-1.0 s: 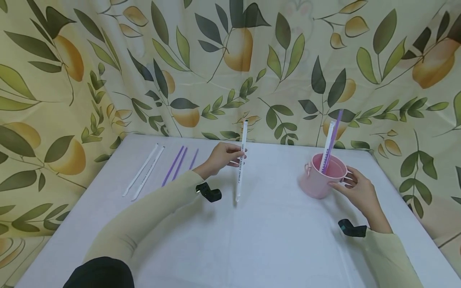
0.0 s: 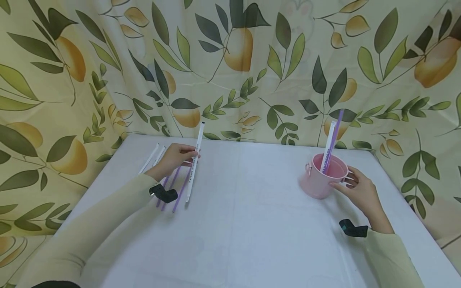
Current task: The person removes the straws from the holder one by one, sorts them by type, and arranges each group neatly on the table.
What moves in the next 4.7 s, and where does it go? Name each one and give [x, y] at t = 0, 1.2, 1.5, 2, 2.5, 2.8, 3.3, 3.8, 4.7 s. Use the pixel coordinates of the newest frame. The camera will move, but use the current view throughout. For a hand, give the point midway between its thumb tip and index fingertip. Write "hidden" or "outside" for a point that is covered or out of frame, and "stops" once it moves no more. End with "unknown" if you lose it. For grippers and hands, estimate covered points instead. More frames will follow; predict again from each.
white paper-wrapped straw: [195, 162] [152, 155] [142, 154] [134, 157] [132, 161] [134, 163] [136, 165] stops
left hand: [206, 152] [162, 145] [153, 144] [144, 150] [142, 154] [143, 156] stops

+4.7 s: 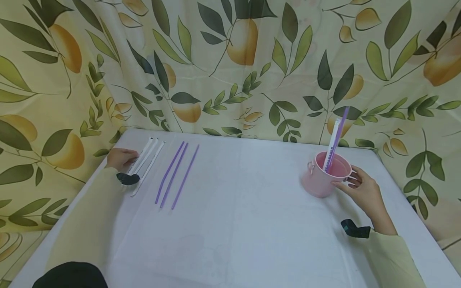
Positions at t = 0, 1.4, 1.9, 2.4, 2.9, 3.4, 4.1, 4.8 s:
left hand: [145, 154] [175, 128] [216, 125] [256, 128] [293, 135] [318, 139] [336, 146] [339, 150]

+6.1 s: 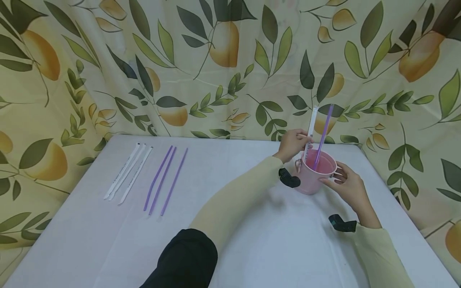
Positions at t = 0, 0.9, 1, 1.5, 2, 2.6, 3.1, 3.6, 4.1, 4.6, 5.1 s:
white paper-wrapped straw: [308, 141] [306, 117] [305, 115] [288, 120] [273, 134] [240, 149] [210, 158] [181, 162] [157, 160] [133, 155] [115, 158]
left hand: [319, 137] [318, 109] [316, 107] [298, 117] [283, 129] [253, 141] [225, 148] [198, 151] [173, 149] [149, 145] [131, 149]

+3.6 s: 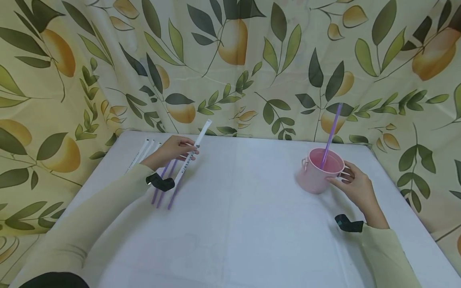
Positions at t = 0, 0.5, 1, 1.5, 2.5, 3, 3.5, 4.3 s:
white paper-wrapped straw: [189, 158] [166, 156] [143, 150] [125, 153] [120, 160] [126, 159] stops
left hand: [205, 148] [181, 146] [158, 141] [140, 144] [134, 152] stops

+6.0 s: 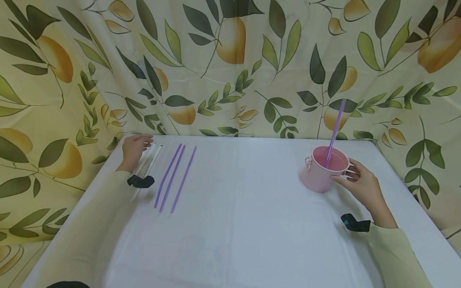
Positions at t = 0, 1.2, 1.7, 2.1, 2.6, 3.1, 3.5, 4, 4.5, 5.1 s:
purple straw: [335, 134] [335, 134] [335, 134] [335, 134] [335, 134] [335, 134] [335, 134] [335, 135] [333, 135] [321, 132]
left hand: [158, 135] [231, 123] [263, 123] [280, 126] [308, 131] [327, 134] [335, 138] [343, 138] [346, 138] [334, 133]

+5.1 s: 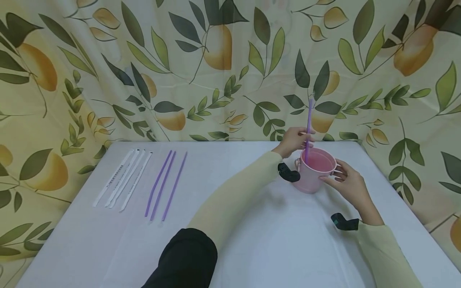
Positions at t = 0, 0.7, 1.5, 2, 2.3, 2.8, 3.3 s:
purple straw: [308, 134] [303, 117] [285, 117] [254, 145] [236, 158] [209, 171] [192, 179]
left hand: [321, 134] [316, 117] [297, 107] [267, 132] [249, 145] [221, 157] [204, 166]

